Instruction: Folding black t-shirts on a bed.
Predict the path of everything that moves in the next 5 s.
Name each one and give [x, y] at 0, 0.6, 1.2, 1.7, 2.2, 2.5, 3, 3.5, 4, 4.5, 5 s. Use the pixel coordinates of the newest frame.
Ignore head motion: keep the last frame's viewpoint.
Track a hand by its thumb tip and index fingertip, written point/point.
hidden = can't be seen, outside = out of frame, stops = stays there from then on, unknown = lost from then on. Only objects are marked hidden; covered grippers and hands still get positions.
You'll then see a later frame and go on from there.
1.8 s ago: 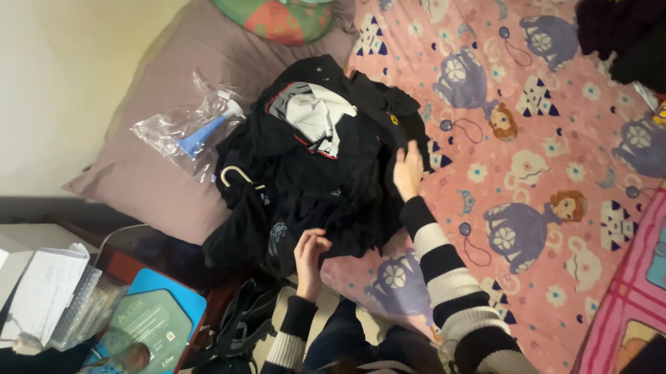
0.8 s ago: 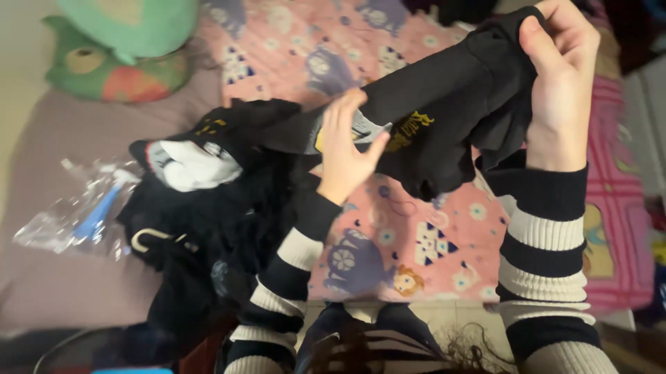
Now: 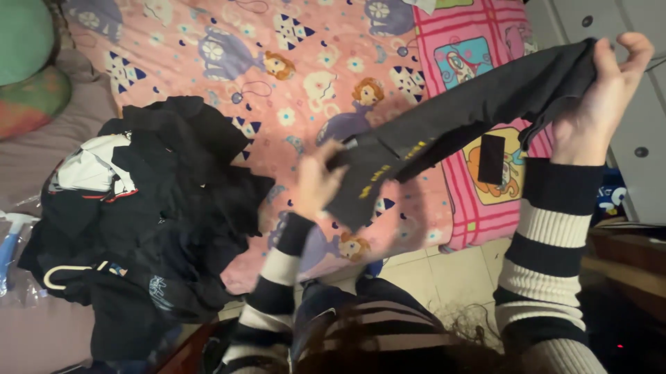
black t-shirt with yellow Rata Blanca lettering: [447, 127] [448, 187] [372, 161] [369, 170] [368, 169] [366, 174] [363, 175] [373, 184] [375, 184] [379, 181] [382, 168]
left hand: [347, 168]/[342, 149] [301, 202]/[303, 180] [283, 90]/[279, 66] [319, 232]/[297, 217] [328, 234]/[324, 228] [325, 242]/[315, 244] [339, 266]/[333, 258] [315, 275]/[306, 272] [339, 254]/[329, 236] [352, 254]/[340, 234] [343, 242]/[321, 229]
right hand: [608, 45]/[624, 43] [607, 158]/[600, 156] [479, 95]/[467, 100] [425, 215]/[434, 214] [426, 237]/[418, 222] [419, 222]/[425, 215] [400, 225]/[404, 212] [466, 259]/[466, 261] [409, 237]/[407, 215] [415, 266]/[412, 247] [408, 214]/[408, 216]

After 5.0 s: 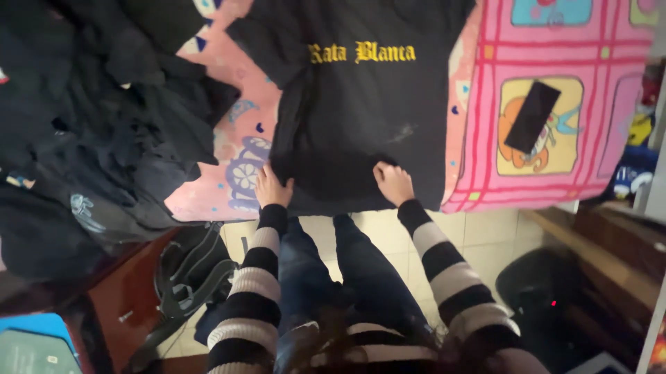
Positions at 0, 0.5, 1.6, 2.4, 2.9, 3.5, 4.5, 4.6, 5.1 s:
black t-shirt with yellow Rata Blanca lettering: [362, 99] [354, 87] [336, 49] [359, 61] [350, 69] [370, 61] [401, 111] [403, 109] [415, 90]
left hand: [292, 180]/[267, 160] [286, 175]/[265, 170] [279, 173]/[271, 176] [278, 187]/[270, 183] [285, 193]/[281, 190] [379, 199]/[378, 198] [351, 175]/[342, 157] [372, 156]/[371, 128] [406, 62]/[401, 26]
right hand: [377, 168]/[376, 170] [330, 27]/[329, 27] outside outside outside outside [390, 168]/[396, 169] [386, 174]/[393, 174] [376, 193]/[378, 194]

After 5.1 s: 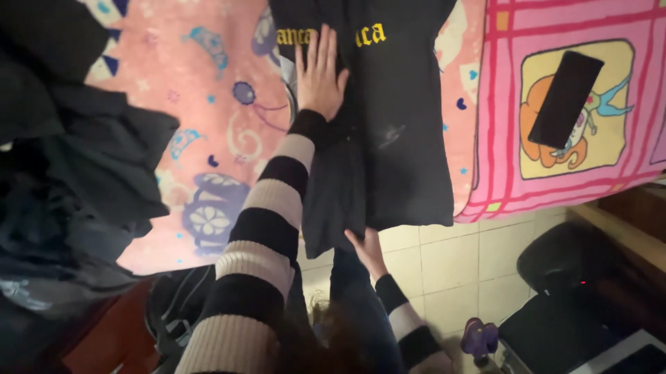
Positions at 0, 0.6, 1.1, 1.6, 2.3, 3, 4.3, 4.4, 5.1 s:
black t-shirt with yellow Rata Blanca lettering: [369, 104] [371, 82] [346, 92] [355, 92] [365, 101] [352, 92] [362, 96] [364, 99] [352, 95]
left hand: [349, 72]/[332, 30] outside outside outside [370, 73]/[374, 26] [343, 47]/outside [312, 48]/[306, 3] [309, 47]/[305, 4] [322, 54]/[329, 15]
right hand: [344, 230]/[349, 228] [411, 206]/[411, 203] [356, 32]/[359, 35] [415, 24]/[418, 27] [388, 73]/[396, 93] [367, 55]/[385, 17] [347, 116]/[348, 108] [338, 125]/[338, 119] [306, 84]/[322, 43]

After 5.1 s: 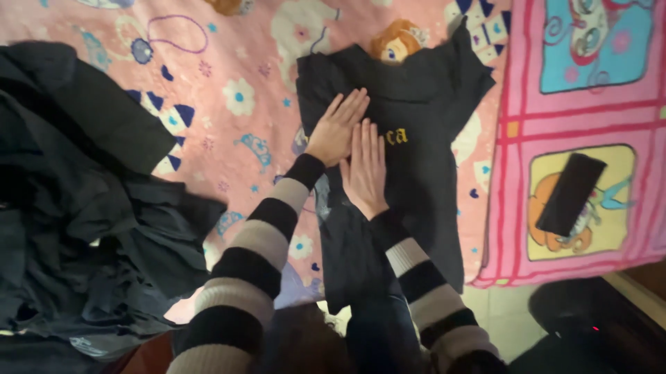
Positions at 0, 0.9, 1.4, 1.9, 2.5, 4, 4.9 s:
black t-shirt with yellow Rata Blanca lettering: [387, 171] [386, 174] [398, 152] [409, 181] [374, 174] [359, 162] [377, 147]
left hand: [358, 129]/[367, 96] [372, 179]/[371, 149] [485, 275]/[490, 249] [493, 292]/[490, 293] [401, 297]/[399, 295] [390, 262]/[373, 239] [334, 113]/[329, 115]
right hand: [342, 158]/[359, 125] [398, 266]/[393, 257] [512, 120]/[505, 120] [484, 79]/[484, 64] [379, 74]/[386, 56] [412, 23]/[416, 22] [415, 64]/[426, 61]

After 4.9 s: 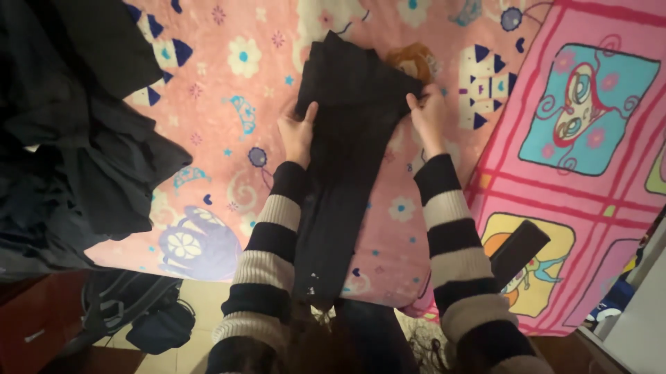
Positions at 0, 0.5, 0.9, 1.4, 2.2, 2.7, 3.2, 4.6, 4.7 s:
black t-shirt with yellow Rata Blanca lettering: [343, 156] [336, 166] [347, 168] [341, 166] [334, 170] [332, 174] [333, 174] [323, 171] [329, 169]
left hand: [315, 104]/[310, 104] [370, 177]/[377, 166] [342, 147]/[351, 128] [317, 149]/[324, 121] [309, 179]/[321, 161] [301, 188]/[310, 173] [295, 184]/[302, 170] [301, 185]/[299, 156] [321, 164]/[315, 128]
right hand: [410, 93]/[420, 95] [436, 94]/[408, 109] [389, 95]/[387, 94] [368, 96]/[368, 97] [378, 123]/[386, 110] [378, 84]/[383, 84] [365, 92]/[372, 79] [367, 83]/[377, 70] [344, 100]/[358, 70]

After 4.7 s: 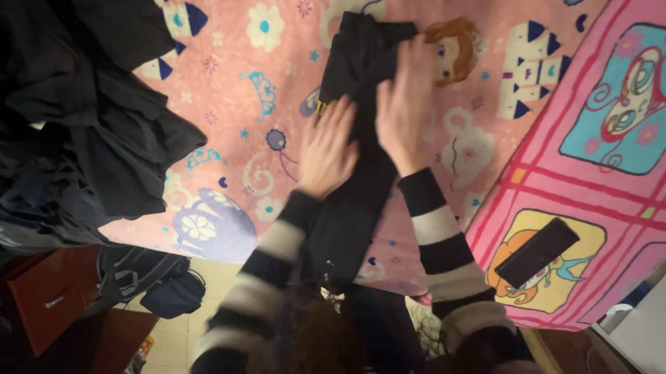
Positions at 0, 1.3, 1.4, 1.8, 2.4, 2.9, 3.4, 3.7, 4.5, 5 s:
black t-shirt with yellow Rata Blanca lettering: [359, 151] [366, 124] [365, 130] [346, 148] [338, 171] [339, 181] [353, 143] [347, 156] [356, 143] [355, 154]
left hand: [353, 147]/[350, 106] [318, 238]/[311, 211] [309, 255]/[304, 230] [260, 283]/[260, 270] [274, 288]/[272, 273] [266, 283]/[275, 276] [272, 201]/[257, 191] [264, 242]/[269, 225] [290, 211]/[276, 194] [276, 206]/[282, 187]
right hand: [386, 77]/[407, 42] [336, 165]/[353, 136] [324, 207]/[339, 180] [316, 303]/[317, 290] [335, 299]/[340, 291] [360, 296]/[346, 291] [381, 224]/[387, 215] [365, 272]/[365, 253] [366, 227]/[388, 217] [374, 238]/[376, 215]

